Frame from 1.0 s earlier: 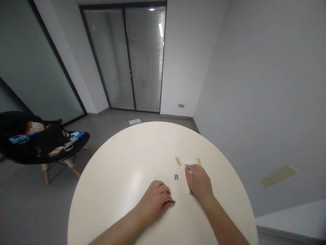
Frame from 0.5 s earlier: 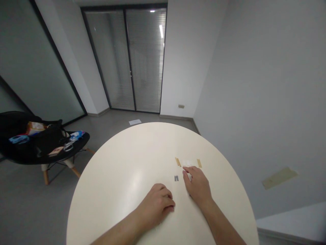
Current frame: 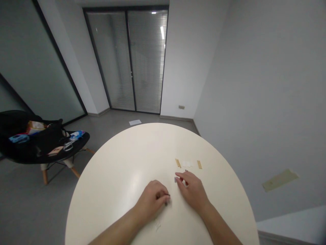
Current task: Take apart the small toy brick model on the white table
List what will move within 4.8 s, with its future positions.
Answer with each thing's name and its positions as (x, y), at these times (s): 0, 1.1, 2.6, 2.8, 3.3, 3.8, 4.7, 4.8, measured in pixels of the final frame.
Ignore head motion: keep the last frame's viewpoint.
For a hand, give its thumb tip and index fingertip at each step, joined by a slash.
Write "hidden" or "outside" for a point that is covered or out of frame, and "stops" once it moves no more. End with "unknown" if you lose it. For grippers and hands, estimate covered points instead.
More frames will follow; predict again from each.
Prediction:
small dark gray brick: (167, 201) (168, 185) (187, 171) stops
small white brick: hidden hidden (156, 192) (156, 191) (158, 186) (159, 189) (173, 179) (182, 175)
left hand: (169, 196)/(168, 197) (164, 186)/(162, 183) (152, 189)/(156, 191) (155, 193)/(158, 195) (156, 186)/(158, 186) (160, 191)/(156, 190) (157, 190)/(158, 187) (156, 194)/(158, 192)
right hand: (178, 178)/(175, 175) (170, 185)/(165, 182) (190, 173)/(187, 173) (190, 172)/(187, 171) (169, 186)/(166, 182) (164, 190)/(158, 189) (176, 181)/(173, 177) (184, 176)/(181, 173)

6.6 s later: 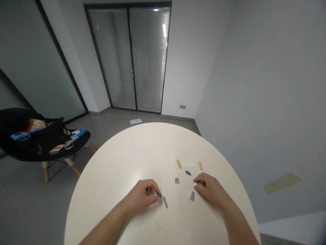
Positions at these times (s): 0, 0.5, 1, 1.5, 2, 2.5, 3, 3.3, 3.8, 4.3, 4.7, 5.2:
dark gray square plate: (159, 195) (162, 192) (163, 194) (163, 193) (179, 175) (196, 173) stops
cream brick piece: (157, 227) (157, 227) (157, 227) (157, 227) (157, 227) (157, 227) (157, 227) (157, 227) (157, 227) (157, 226) (157, 227) (164, 199)
left hand: (157, 200)/(158, 195) (162, 194)/(156, 191) (164, 197)/(157, 195) (164, 198)/(158, 191) (159, 191)/(162, 190) (161, 202)/(166, 191) (158, 198)/(165, 193) (156, 196)/(164, 194) (156, 195)/(162, 191) (160, 194)/(164, 197) (160, 192)/(164, 194) (164, 194)/(162, 196)
right hand: (197, 186)/(193, 184) (189, 180)/(187, 177) (167, 196)/(163, 197) (165, 196)/(163, 198) (183, 179)/(180, 178) (198, 174)/(196, 172) (197, 175)/(195, 172) (195, 174)/(195, 172) (160, 231)/(156, 220) (160, 230)/(156, 225) (160, 233)/(159, 231) (163, 202)/(163, 203)

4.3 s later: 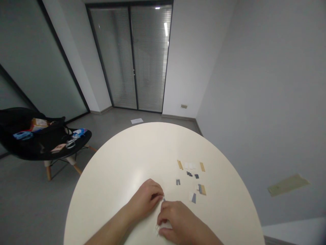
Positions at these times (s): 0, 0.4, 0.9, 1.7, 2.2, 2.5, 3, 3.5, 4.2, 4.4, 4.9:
cream brick piece: (158, 229) (158, 230) (165, 201) (165, 191) (202, 175) (201, 177) hidden hidden (204, 176) stops
left hand: (161, 197)/(166, 199) (161, 194)/(165, 196) (165, 197)/(163, 199) (163, 190)/(159, 191) (161, 189)/(158, 190) (159, 189)/(158, 191) (161, 202)/(164, 195) (158, 197)/(162, 198) (163, 194)/(157, 190) stops
right hand: (161, 233)/(157, 228) (161, 237)/(160, 234) (164, 204)/(164, 205) (168, 195)/(168, 197) (204, 173)/(205, 175) (203, 175)/(203, 177) (204, 171)/(205, 172) (199, 171)/(199, 173) (166, 197)/(161, 192) (165, 198)/(161, 192) (165, 198)/(163, 192)

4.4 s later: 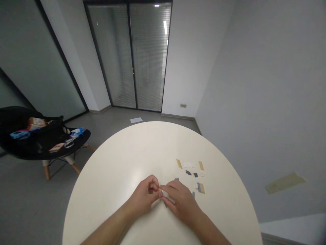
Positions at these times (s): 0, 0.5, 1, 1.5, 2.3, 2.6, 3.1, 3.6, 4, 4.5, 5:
short tan brick strip: (160, 190) (162, 191) (162, 191) (162, 191) (175, 182) (171, 184) (181, 177) (196, 169) (209, 167) hidden hidden
gray brick strip: (165, 202) (165, 202) hidden hidden (165, 202) (167, 205) (166, 201) (165, 191) (163, 190) stops
left hand: (163, 193)/(157, 190) (164, 193)/(158, 190) (164, 194)/(159, 191) (163, 194)/(159, 191) (164, 209)/(165, 200) (166, 205)/(167, 206) (161, 202)/(165, 204) (160, 191)/(167, 193) (158, 190)/(163, 193) stops
right hand: (164, 196)/(160, 190) (164, 196)/(162, 191) (164, 196)/(162, 191) (164, 196)/(161, 190) (176, 184)/(174, 179) (173, 187)/(171, 182) (183, 179)/(181, 175) (198, 171)/(199, 169) (210, 167)/(211, 166) (213, 176)/(212, 175) (213, 177)/(210, 177)

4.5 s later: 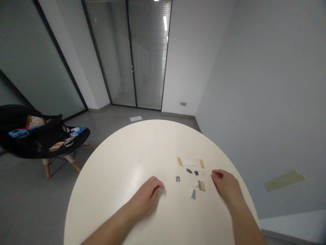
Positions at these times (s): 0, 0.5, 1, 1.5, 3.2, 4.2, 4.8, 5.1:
short tan brick strip: hidden hidden hidden (213, 179) (213, 179) (213, 179) (210, 177) (208, 175)
gray brick strip: (164, 189) (164, 188) (163, 186) (164, 184) hidden (218, 177) hidden hidden
left hand: (158, 189)/(164, 191) (158, 188)/(162, 190) (163, 187)/(160, 186) (163, 186)/(158, 185) (165, 186)/(161, 185) (166, 188)/(162, 188) stops
right hand: (214, 174)/(212, 173) (213, 175)/(211, 175) (212, 172)/(211, 173) (170, 190)/(168, 181) unknown

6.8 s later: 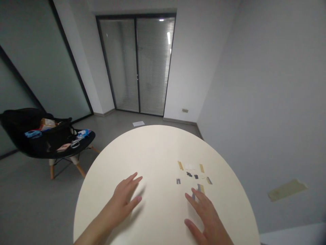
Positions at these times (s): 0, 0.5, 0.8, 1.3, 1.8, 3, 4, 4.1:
pile of loose toy bricks: (194, 179) (194, 179) (194, 179) (194, 179) (194, 179) (186, 172) (163, 176) (165, 181)
left hand: (138, 195)/(141, 178) (136, 221)/(141, 195) (138, 227)/(143, 197) (139, 227)/(144, 197) (138, 226)/(144, 197) (138, 225)/(142, 195) (168, 197)/(162, 163) (172, 192)/(167, 164)
right hand: (189, 217)/(188, 196) outside/(183, 214) outside/(180, 217) outside/(178, 216) outside/(178, 216) (182, 172)/(185, 159) (182, 158)/(179, 156) (181, 158)/(178, 156)

